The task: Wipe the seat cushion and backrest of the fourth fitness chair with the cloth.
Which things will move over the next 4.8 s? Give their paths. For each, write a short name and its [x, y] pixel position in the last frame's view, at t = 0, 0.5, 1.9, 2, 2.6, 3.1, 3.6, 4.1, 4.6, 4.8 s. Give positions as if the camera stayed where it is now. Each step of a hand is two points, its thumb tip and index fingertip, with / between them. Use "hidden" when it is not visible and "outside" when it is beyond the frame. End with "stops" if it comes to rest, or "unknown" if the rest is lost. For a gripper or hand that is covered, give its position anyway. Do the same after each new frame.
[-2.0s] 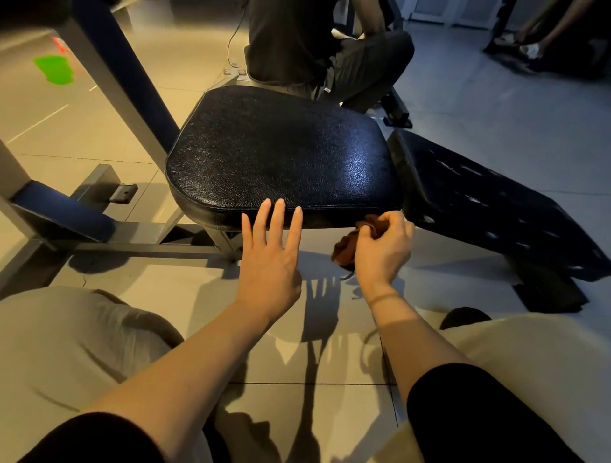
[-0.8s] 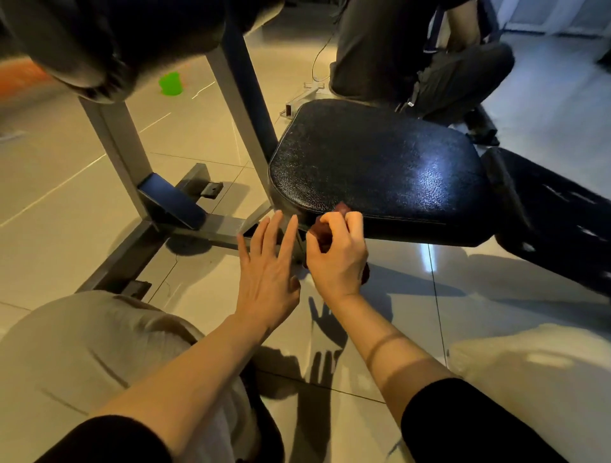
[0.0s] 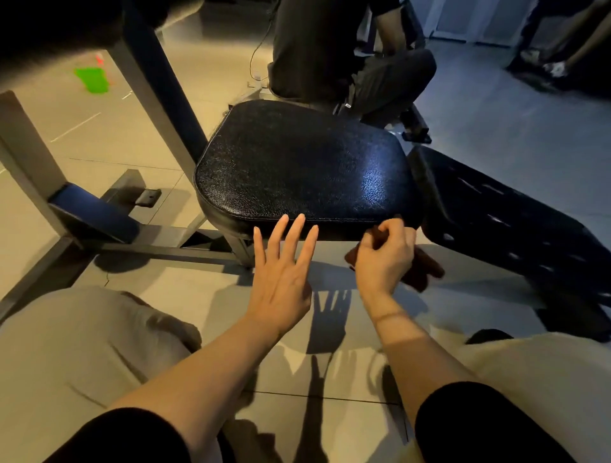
dark reddish-brown cloth: [412, 263] [299, 235] [397, 232] [399, 233] [404, 191] [409, 185] [390, 177] [378, 149] [374, 138] [395, 146]
left hand: [301, 286]/[309, 228] [276, 276]/[265, 217] [368, 271]/[376, 221] [365, 269]/[374, 218] [367, 253]/[369, 198] [386, 208]/[382, 181] [378, 186]/[366, 150] [375, 164]/[365, 137] [379, 157]/[371, 142] [379, 160]/[370, 150]
right hand: [372, 237]/[377, 233] [294, 233]/[295, 232] [409, 237]/[402, 220] [412, 234]/[406, 218] [393, 213]/[393, 185] [393, 197]/[391, 169] [394, 189]/[390, 164] [387, 156]/[380, 133] [384, 146]/[376, 127] [410, 155]/[395, 138]

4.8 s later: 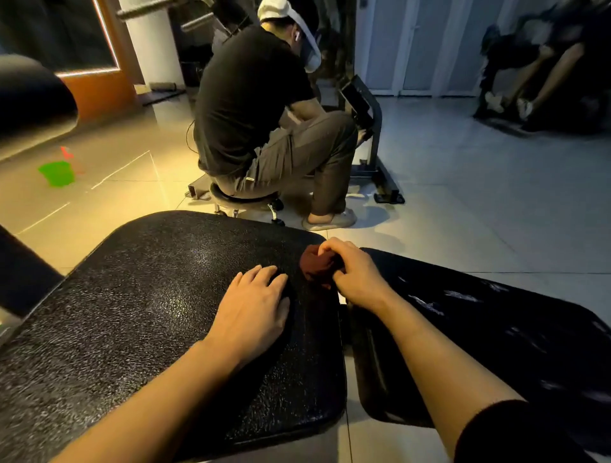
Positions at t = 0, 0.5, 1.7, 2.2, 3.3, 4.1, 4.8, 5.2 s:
dark reddish-brown cloth: [318, 264] [360, 275] [363, 341] [412, 439] [393, 417] [398, 428] [404, 446] [391, 429]
left hand: [290, 295]/[285, 274] [302, 302]/[298, 279] [315, 348]/[309, 312] [348, 417]/[339, 360] [402, 448]/[373, 409] [422, 437]/[388, 405] [425, 447]/[400, 430] [415, 442]/[397, 431]
right hand: [341, 274]/[316, 255] [355, 266]/[365, 261] [357, 363]/[346, 351] [404, 455]/[399, 443] [421, 402]/[392, 354] [445, 422]/[400, 359] [435, 436]/[395, 356] [445, 428]/[399, 360]

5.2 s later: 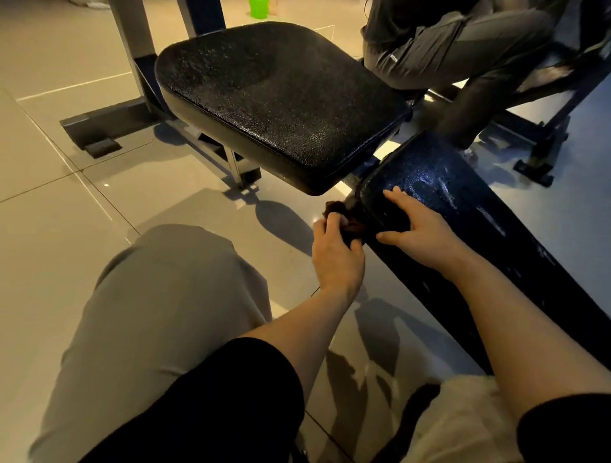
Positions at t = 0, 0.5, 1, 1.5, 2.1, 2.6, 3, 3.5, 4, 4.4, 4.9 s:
dark reddish-brown cloth: [346, 220] [345, 231] [349, 221] [351, 241] [354, 244] [347, 223] [345, 230] [340, 208] [360, 233] [387, 249] [423, 296]
left hand: [355, 239]/[349, 223] [349, 246]/[342, 229] [354, 237]/[348, 217] [353, 250]/[347, 237] [357, 250]/[350, 239] [354, 236]/[348, 222] [350, 241]/[344, 229] [342, 218]/[342, 205] [364, 241]/[363, 225] [388, 259]/[390, 245] [424, 301]/[428, 289]
right hand: [378, 235]/[384, 185] [376, 236]/[383, 186] [376, 235]/[383, 186] [375, 235]/[382, 186] [378, 236]/[382, 186] [380, 236]/[382, 186] [379, 236]/[382, 186] [378, 238]/[382, 187] [383, 237]/[381, 188] [425, 258]/[404, 221] [461, 298]/[438, 258]

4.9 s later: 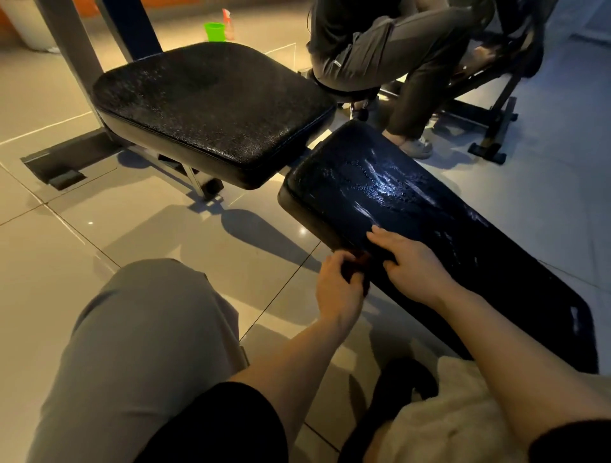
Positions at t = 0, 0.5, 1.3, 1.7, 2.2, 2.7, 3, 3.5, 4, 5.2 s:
dark reddish-brown cloth: [356, 266] [376, 284] [379, 282] [377, 278] [364, 280] [367, 294] [329, 260] [338, 276] [350, 283] [387, 289]
left hand: [359, 270]/[360, 259] [377, 288]/[375, 278] [382, 285]/[380, 277] [386, 280]/[384, 272] [373, 284]/[362, 277] [374, 290]/[365, 280] [367, 265]/[358, 254] [375, 265]/[364, 250] [381, 272]/[381, 273] [409, 300]/[408, 288]
right hand: [389, 262]/[367, 230] [412, 278]/[380, 242] [405, 285]/[381, 242] [417, 298]/[391, 257] [402, 299]/[389, 256] [408, 298]/[392, 259] [427, 320]/[409, 278] [435, 331]/[411, 288] [426, 338]/[412, 290] [442, 327]/[427, 291]

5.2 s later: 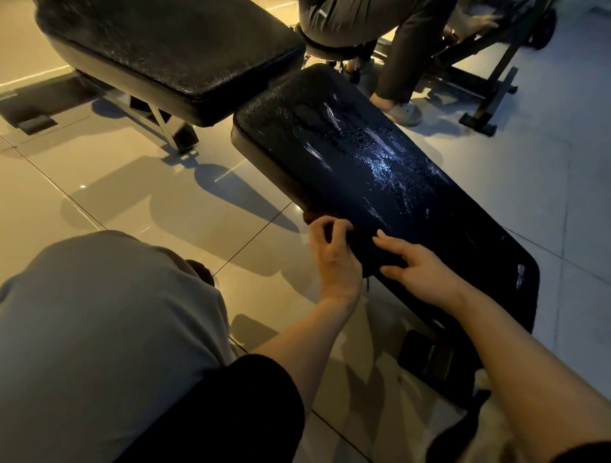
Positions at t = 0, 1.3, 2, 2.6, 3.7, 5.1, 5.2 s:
dark reddish-brown cloth: [327, 228] [301, 214] [275, 225] [354, 258] [417, 325] [407, 334] [404, 321]
left hand: [347, 239]/[348, 228] [307, 214]/[292, 206] [314, 208]/[303, 197] [380, 267]/[376, 258] [424, 334]/[416, 320] [451, 321]/[450, 311] [450, 321]/[451, 306]
right hand: [379, 268]/[371, 235] [377, 271]/[371, 234] [378, 271]/[370, 235] [459, 312]/[439, 281] [485, 350]/[467, 306] [481, 355]/[465, 306] [477, 354]/[464, 306]

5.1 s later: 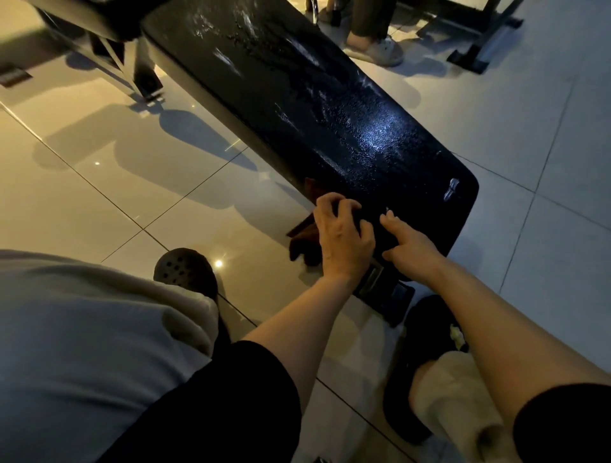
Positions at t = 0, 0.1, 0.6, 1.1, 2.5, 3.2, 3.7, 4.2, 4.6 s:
dark reddish-brown cloth: [311, 232] [309, 220] [329, 232] [322, 246] [336, 255] [418, 209] [397, 218] [405, 218] [406, 211]
left hand: [353, 219]/[353, 209] [353, 218]/[355, 204] [358, 238]/[351, 220] [361, 256]/[364, 245] [371, 254]/[372, 246] [423, 218]/[427, 203] [381, 230]/[387, 212] [371, 223]/[379, 199] [350, 215]/[365, 185]
right hand: [389, 254]/[380, 212] [384, 253]/[379, 211] [383, 254]/[380, 213] [387, 256]/[381, 213] [430, 284]/[416, 241] [432, 247]/[434, 237] [387, 233]/[394, 215] [371, 231]/[387, 201] [379, 211]/[406, 194]

